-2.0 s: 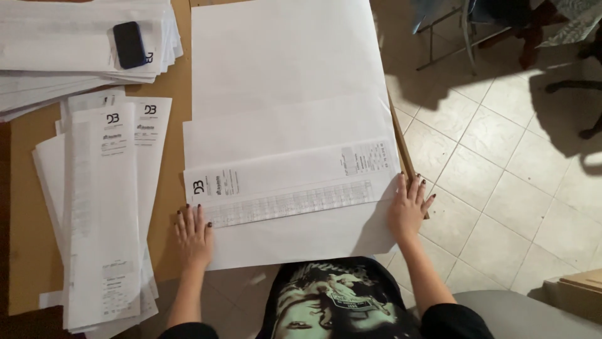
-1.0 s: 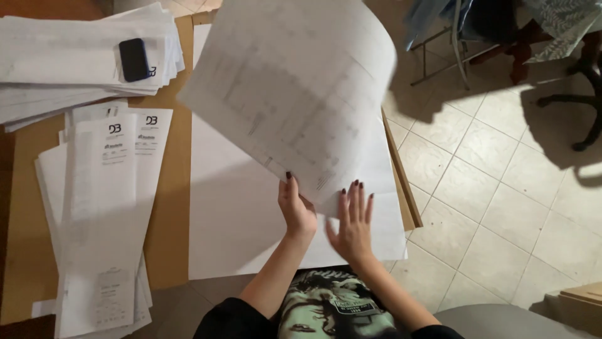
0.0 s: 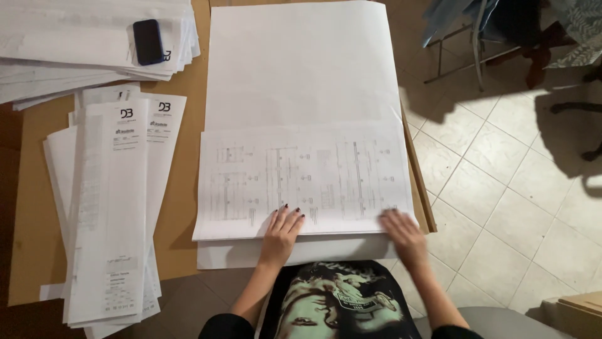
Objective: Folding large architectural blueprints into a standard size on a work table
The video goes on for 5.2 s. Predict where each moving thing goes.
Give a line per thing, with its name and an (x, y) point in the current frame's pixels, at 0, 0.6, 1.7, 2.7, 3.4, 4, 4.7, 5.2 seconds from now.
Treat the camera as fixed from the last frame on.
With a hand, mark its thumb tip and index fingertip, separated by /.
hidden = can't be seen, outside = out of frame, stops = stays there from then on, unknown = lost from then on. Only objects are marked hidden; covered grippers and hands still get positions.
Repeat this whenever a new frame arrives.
large white blueprint sheet with DB logo: (303, 184) (300, 199) (303, 197) (302, 196) (305, 197) (305, 196) (299, 196) (195, 192)
large white blueprint sheet with DB logo: (301, 104) (301, 104) (301, 104) (301, 104) (301, 104) (301, 104) (301, 104) (292, 128)
left hand: (296, 227)/(303, 219) (291, 192)/(295, 182) (290, 169)/(288, 167) (288, 167)/(285, 167) (294, 185)/(286, 168) (257, 204)/(250, 187) (212, 213)/(198, 214) (114, 260)/(112, 270)
right hand: (387, 227)/(378, 218) (403, 197)/(408, 182) (303, 181)/(302, 164) (304, 177)/(302, 161) (304, 179)/(301, 160) (351, 176)/(348, 166) (393, 182)/(402, 165) (407, 211)/(416, 206)

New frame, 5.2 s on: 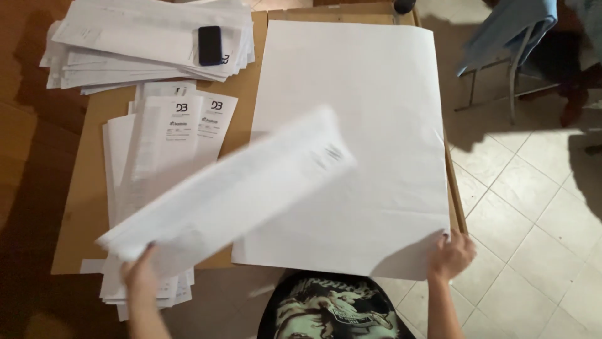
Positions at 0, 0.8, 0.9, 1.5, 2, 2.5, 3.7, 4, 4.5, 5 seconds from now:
large white blueprint sheet with DB logo: (230, 190) (128, 184) stops
large white blueprint sheet with DB logo: (348, 137) (348, 140) (351, 144) (349, 137) (358, 136) (357, 135) (352, 135) (351, 137) (353, 132) (392, 113)
left hand: (157, 243)/(152, 253) (305, 254)/(317, 248) (304, 257)/(314, 255) (378, 245)/(384, 222) (397, 249)/(399, 225) (400, 251)/(399, 226) (352, 249)/(349, 224) (244, 236)/(225, 224) (361, 201)/(374, 196) (336, 191)/(342, 197)
right hand: (444, 233)/(452, 230) (459, 247)/(461, 233) (453, 251)/(456, 231) (441, 209)/(445, 207) (446, 207)/(451, 201) (445, 206)/(449, 198) (450, 229)/(451, 207) (450, 229)/(455, 210) (427, 241)/(451, 227) (370, 236)/(400, 216)

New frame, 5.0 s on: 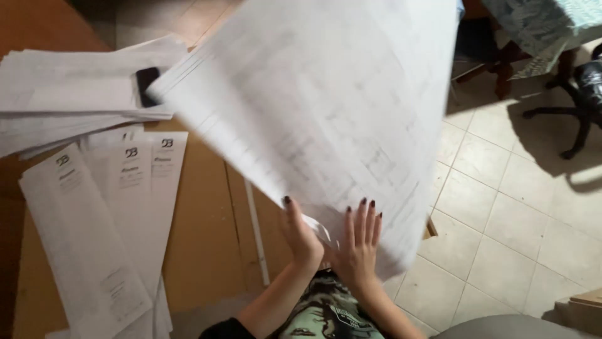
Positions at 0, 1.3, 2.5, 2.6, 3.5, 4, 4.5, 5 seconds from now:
large white blueprint sheet with DB logo: (325, 118) (316, 179) (322, 169) (322, 169) (301, 158) stops
left hand: (290, 201)/(298, 205) (267, 264)/(271, 257) (261, 262)/(261, 262) (260, 262)/(260, 262) (240, 238)/(236, 227) (244, 236)/(237, 224) (241, 240)/(233, 226) (331, 233)/(326, 209)
right hand: (331, 237)/(350, 211) (339, 234)/(333, 232) (251, 215)/(258, 210) (252, 215)/(258, 210) (247, 222)/(244, 203) (278, 289)/(269, 264) (387, 193)/(391, 176) (390, 183)/(385, 165)

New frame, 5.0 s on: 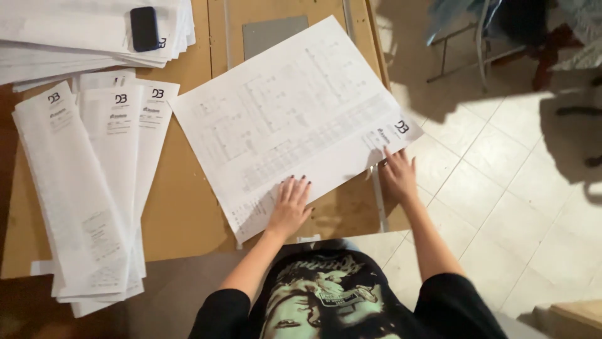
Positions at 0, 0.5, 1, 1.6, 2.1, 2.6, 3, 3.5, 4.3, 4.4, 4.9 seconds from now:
large white blueprint sheet with DB logo: (293, 130) (286, 142) (286, 92) (277, 130) (285, 169) (284, 200) (281, 189) (276, 183) (276, 179) stops
left hand: (312, 208)/(311, 184) (323, 191)/(325, 185) (287, 178)/(293, 176) (307, 207)/(303, 212) (302, 233)/(306, 228) (312, 220)/(304, 193) (308, 231)/(317, 209) (300, 225)/(307, 205) (301, 226)/(308, 203) (301, 226)/(308, 203) (307, 224)/(311, 202)
right hand: (384, 166)/(382, 146) (429, 152)/(427, 134) (356, 210)/(364, 174) (337, 191)/(327, 186) (390, 196)/(382, 193) (375, 170)/(377, 165) (383, 178)/(385, 163) (369, 173)/(373, 155) (370, 169)/(371, 151) stops

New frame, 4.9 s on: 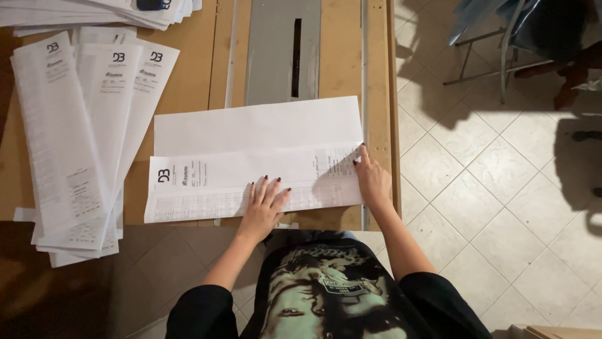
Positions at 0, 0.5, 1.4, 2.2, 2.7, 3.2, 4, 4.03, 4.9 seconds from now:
large white blueprint sheet with DB logo: (257, 160) (257, 160) (255, 165) (255, 163) (227, 82) (285, 169) (291, 185) (291, 185) (294, 192)
left hand: (284, 212)/(290, 191) (284, 207)/(286, 188) (172, 219)/(160, 202) (147, 206)/(156, 181) (208, 198)/(208, 198) (258, 210)/(266, 209) (284, 174)/(290, 169) (285, 173)/(291, 169) (286, 172)/(285, 167)
right hand: (357, 165)/(362, 147) (295, 187)/(286, 166) (365, 204)/(362, 177) (213, 203)/(201, 194) (312, 194)/(315, 172) (335, 223)/(335, 214) (314, 176)/(316, 167) (312, 176)/(314, 168) (311, 172)/(318, 168)

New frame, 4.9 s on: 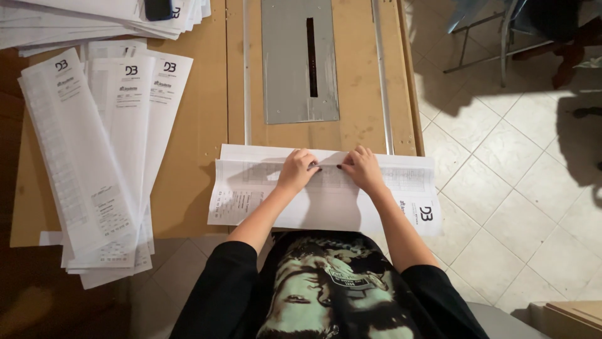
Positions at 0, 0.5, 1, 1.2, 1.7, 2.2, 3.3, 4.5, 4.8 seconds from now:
large white blueprint sheet with DB logo: (325, 188) (325, 191) (325, 191) (327, 191) (328, 191) (326, 194) (329, 160) stops
left hand: (316, 169)/(316, 164) (315, 168)/(317, 167) (313, 170)/(317, 166) (324, 183)/(324, 173) (324, 187)/(325, 168) (321, 186)/(321, 168) (309, 210)/(312, 206) (307, 225)/(316, 210) (309, 226)/(313, 212)
right hand: (340, 167)/(347, 163) (333, 172)/(336, 167) (334, 169)/(338, 165) (336, 169)/(342, 164) (392, 215)/(404, 200) (322, 230)/(314, 216) (341, 236)/(333, 228) (324, 212)/(327, 192) (311, 188)/(316, 166)

